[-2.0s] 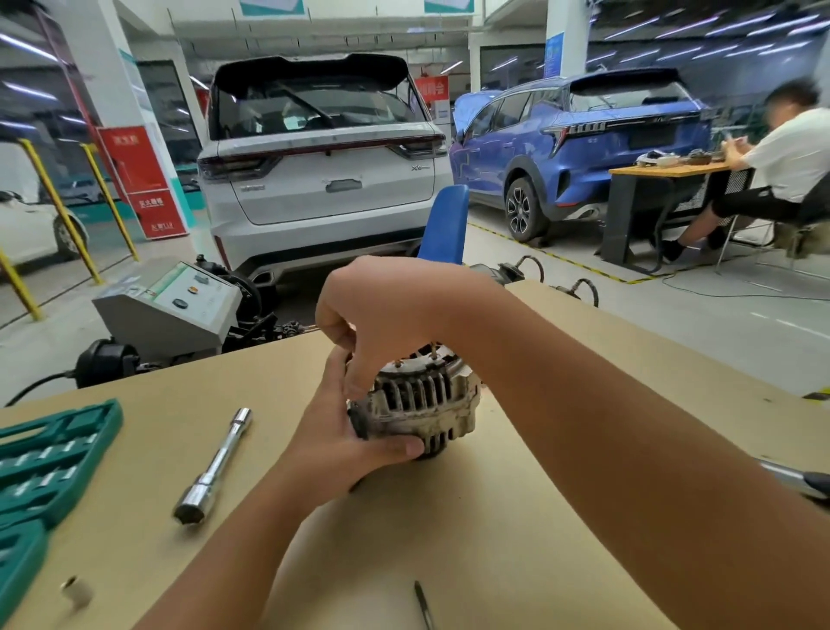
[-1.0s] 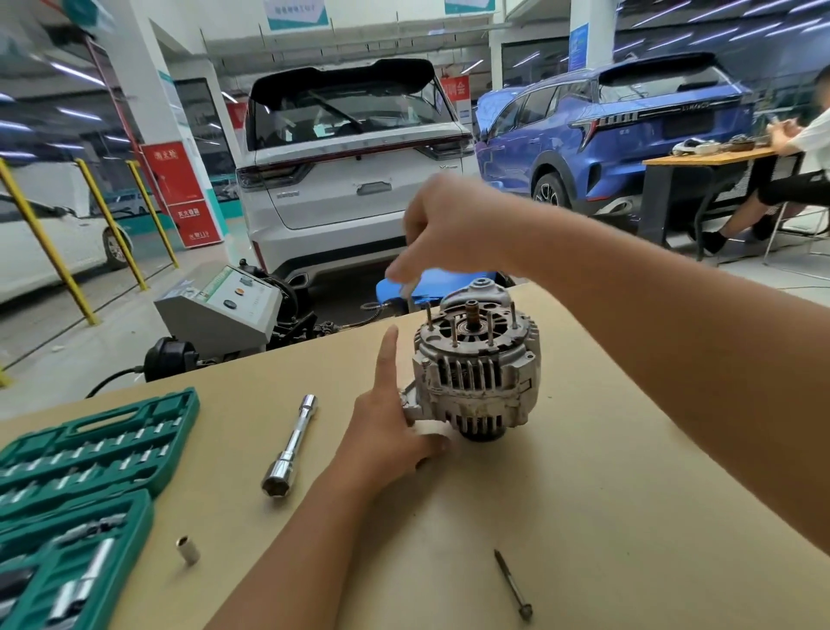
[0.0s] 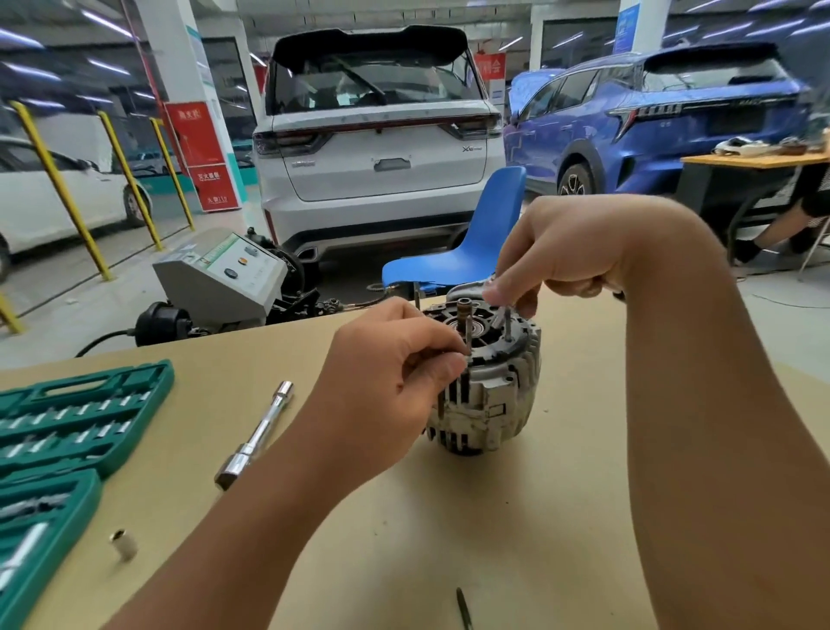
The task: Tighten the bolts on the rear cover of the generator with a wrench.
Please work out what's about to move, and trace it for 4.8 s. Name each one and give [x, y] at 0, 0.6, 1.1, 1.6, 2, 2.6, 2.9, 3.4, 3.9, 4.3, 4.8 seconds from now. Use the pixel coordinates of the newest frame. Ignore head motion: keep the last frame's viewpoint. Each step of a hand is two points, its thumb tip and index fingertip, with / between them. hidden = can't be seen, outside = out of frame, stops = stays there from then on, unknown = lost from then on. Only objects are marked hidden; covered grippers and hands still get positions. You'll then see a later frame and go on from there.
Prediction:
small ratchet wrench with dark handle: [508, 312] [549, 272] [538, 217] [537, 215] [506, 236] [474, 278] [433, 297] [421, 277] [410, 272] [389, 281] [403, 276]
left hand: [452, 359]/[465, 350] [451, 348]/[449, 349] [409, 321]/[414, 316] [437, 355]/[442, 348] [427, 373]/[420, 361] [417, 366]/[413, 364] [403, 353]/[426, 340] [432, 353]/[431, 343] [417, 334]/[421, 337] [420, 332]/[408, 334] [412, 312]/[407, 321]
right hand: [483, 304]/[503, 305] [463, 262]/[474, 259] [505, 130]/[495, 122] [497, 126]/[480, 112] [443, 167]/[427, 153] [397, 281]/[428, 278] [392, 297]/[418, 309] [380, 312]/[409, 278] [420, 278]/[358, 257] [424, 261]/[365, 263] [424, 285]/[409, 262]

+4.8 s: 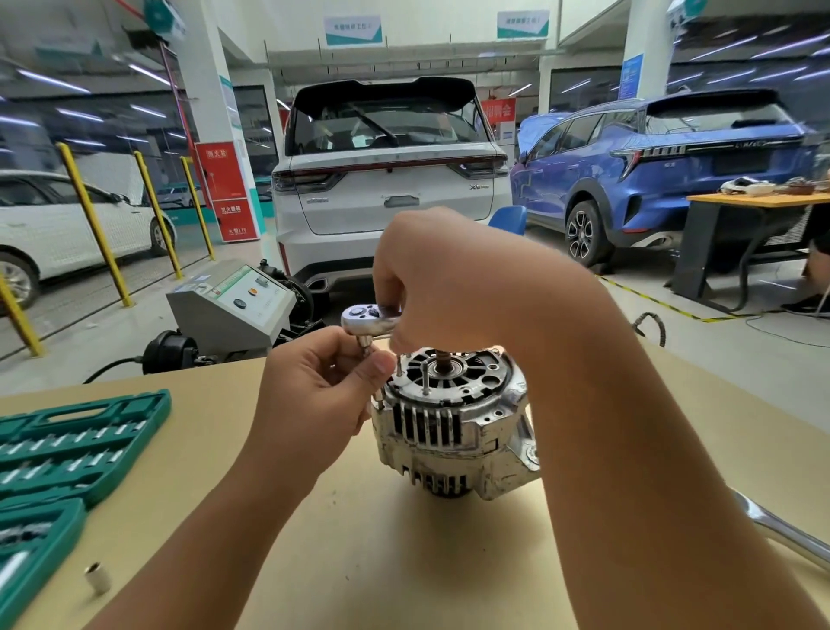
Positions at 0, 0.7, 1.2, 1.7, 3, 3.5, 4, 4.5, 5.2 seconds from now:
left hand: [386, 354]/[382, 362] [396, 359]/[393, 336] [397, 360]/[391, 350] [395, 356]/[399, 341] [403, 356]/[399, 346] [399, 359]/[393, 347] [397, 363]/[388, 338] [408, 365]/[396, 347] [403, 356]/[402, 348]
right hand: [397, 328]/[381, 307] [398, 316]/[366, 310] [406, 316]/[373, 308] [409, 302]/[352, 307] [416, 308]/[366, 314] [402, 325]/[372, 318] [402, 305]/[374, 316] [397, 334]/[364, 316] [390, 344]/[375, 319]

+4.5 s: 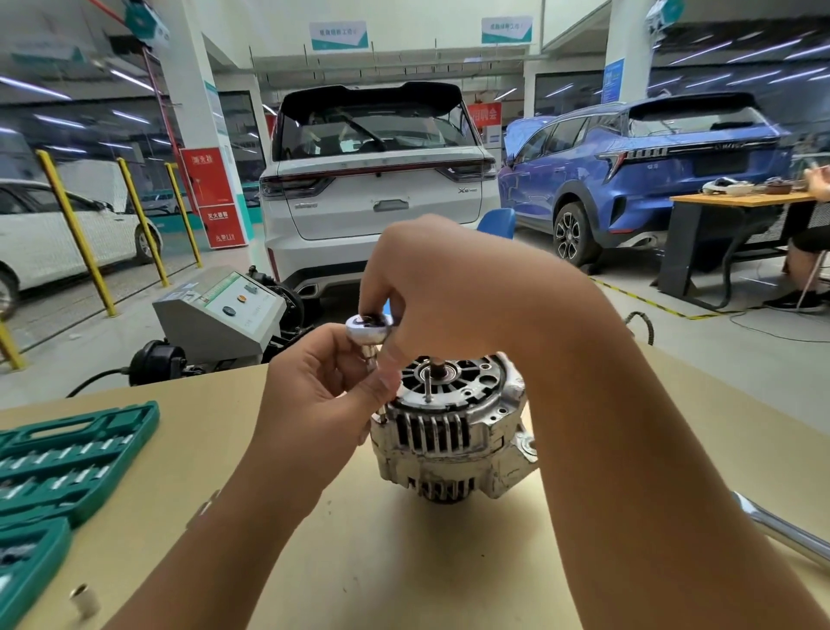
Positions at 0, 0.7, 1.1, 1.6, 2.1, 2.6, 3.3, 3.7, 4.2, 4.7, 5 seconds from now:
small ratchet wrench with dark handle: [372, 329] [376, 330] [400, 327] [401, 314] [402, 317] [393, 327] [397, 327] [417, 335] [402, 315] [395, 322] [397, 321]
left hand: [403, 372]/[390, 353] [397, 363]/[396, 354] [397, 363]/[391, 360] [399, 354]/[387, 350] [393, 349]/[388, 337] [385, 351]/[387, 354] [386, 355]/[386, 350] [392, 351]/[380, 357] [392, 355]/[384, 358] [403, 358]/[397, 358] [400, 363]/[396, 353]
right hand: [391, 341]/[357, 323] [383, 351]/[368, 326] [409, 335]/[386, 323] [421, 307]/[384, 310] [419, 314]/[375, 313] [382, 348]/[361, 313] [391, 354]/[380, 328] [392, 357]/[378, 327] [420, 309]/[375, 319] [411, 311]/[358, 322] [405, 332]/[381, 321]

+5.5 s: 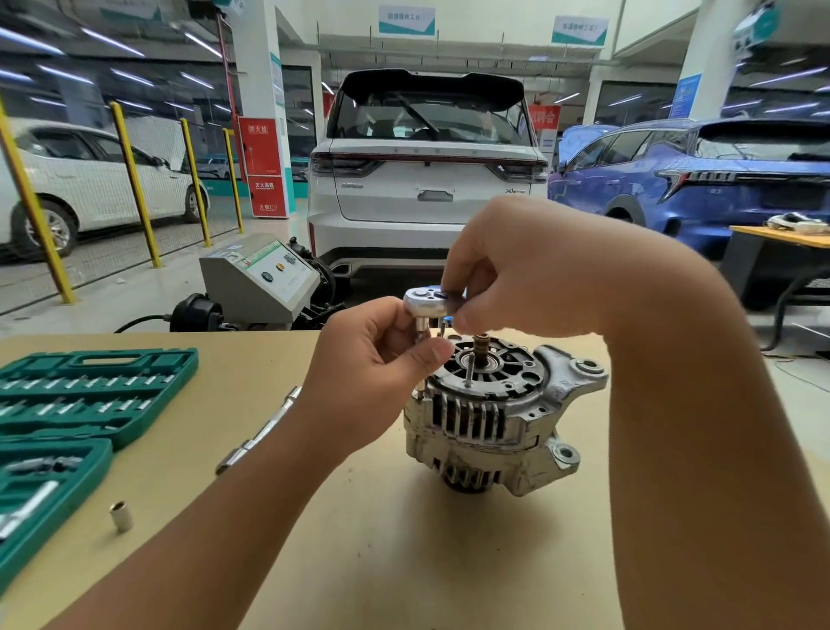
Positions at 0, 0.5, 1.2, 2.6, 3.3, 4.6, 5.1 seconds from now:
small ratchet wrench with dark handle: [441, 303] [433, 302] [455, 308] [460, 314] [494, 324] [480, 295] [464, 311]
left hand: [448, 344]/[436, 332] [439, 346]/[439, 330] [454, 341]/[453, 330] [449, 335]/[444, 329] [443, 335]/[436, 325] [438, 340]/[425, 344] [443, 339]/[444, 334]
right hand: [450, 321]/[440, 311] [439, 330]/[417, 301] [449, 338]/[432, 305] [453, 335]/[430, 306] [457, 353]/[455, 321] [488, 310]/[461, 295] [464, 328]/[450, 311]

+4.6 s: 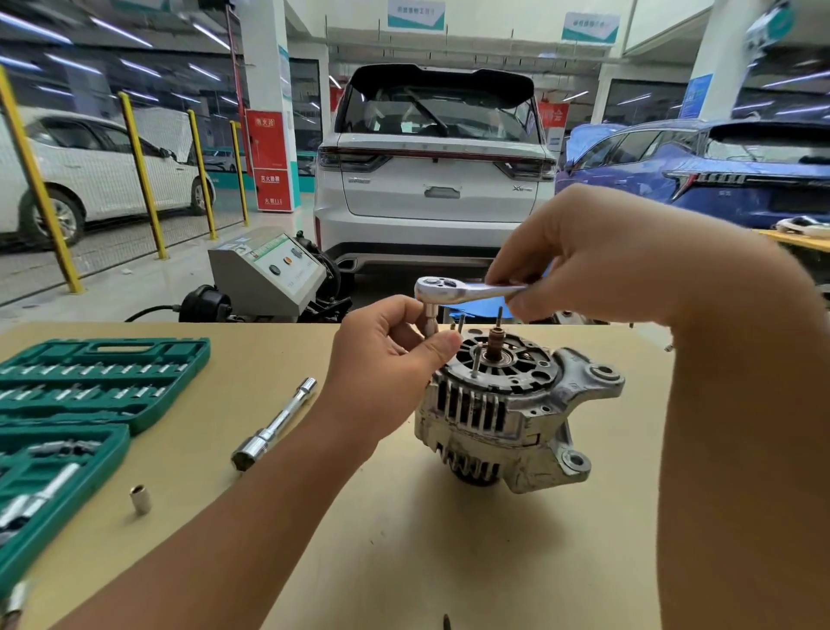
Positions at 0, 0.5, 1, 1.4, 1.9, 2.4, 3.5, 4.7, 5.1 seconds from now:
small ratchet wrench with dark handle: [499, 290] [484, 305] [482, 292] [478, 296] [508, 312] [493, 295] [488, 289] [490, 302] [492, 300]
left hand: [455, 334]/[441, 337] [460, 332]/[462, 327] [462, 342]/[453, 335] [463, 340]/[456, 330] [466, 333]/[459, 325] [461, 340]/[454, 332] [452, 337]/[438, 338] [468, 337]/[464, 333] [469, 343]/[457, 343]
right hand: [506, 305]/[481, 289] [483, 321]/[470, 305] [490, 291]/[462, 293] [478, 302]/[472, 296] [485, 338]/[482, 317] [508, 303]/[478, 291] [500, 299]/[466, 284] [493, 319]/[467, 296] [496, 308]/[476, 299]

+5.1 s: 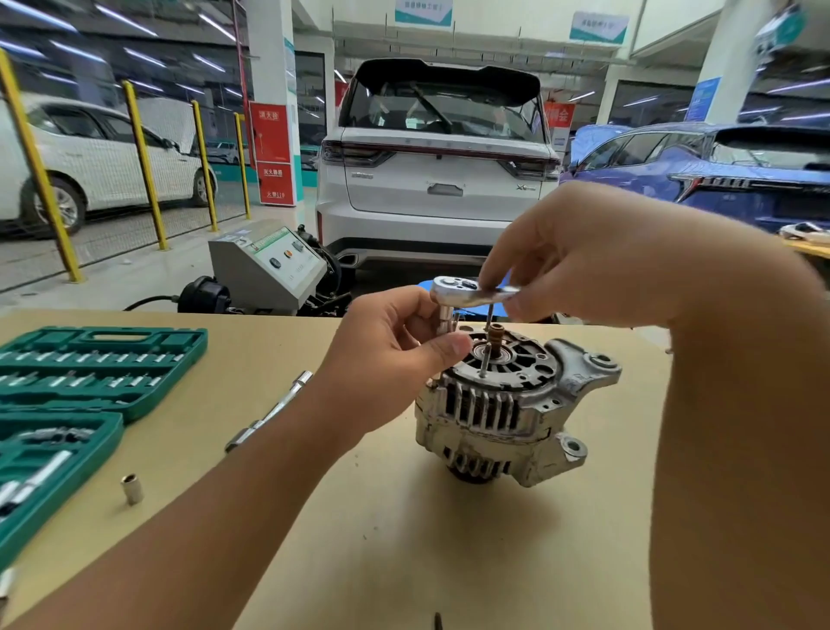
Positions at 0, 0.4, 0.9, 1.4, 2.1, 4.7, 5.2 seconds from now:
small ratchet wrench with dark handle: [493, 295] [478, 286] [480, 287] [484, 303] [461, 298] [450, 294] [455, 284]
left hand: [468, 339]/[456, 339] [453, 331]/[450, 325] [456, 328]/[457, 324] [456, 325]/[459, 308] [461, 333]/[452, 317] [469, 345]/[472, 325] [460, 333]/[455, 320]
right hand: [497, 303]/[476, 293] [482, 294]/[452, 284] [490, 288]/[472, 285] [469, 326]/[467, 305] [463, 313]/[460, 301] [469, 283]/[434, 267] [470, 284]/[452, 284]

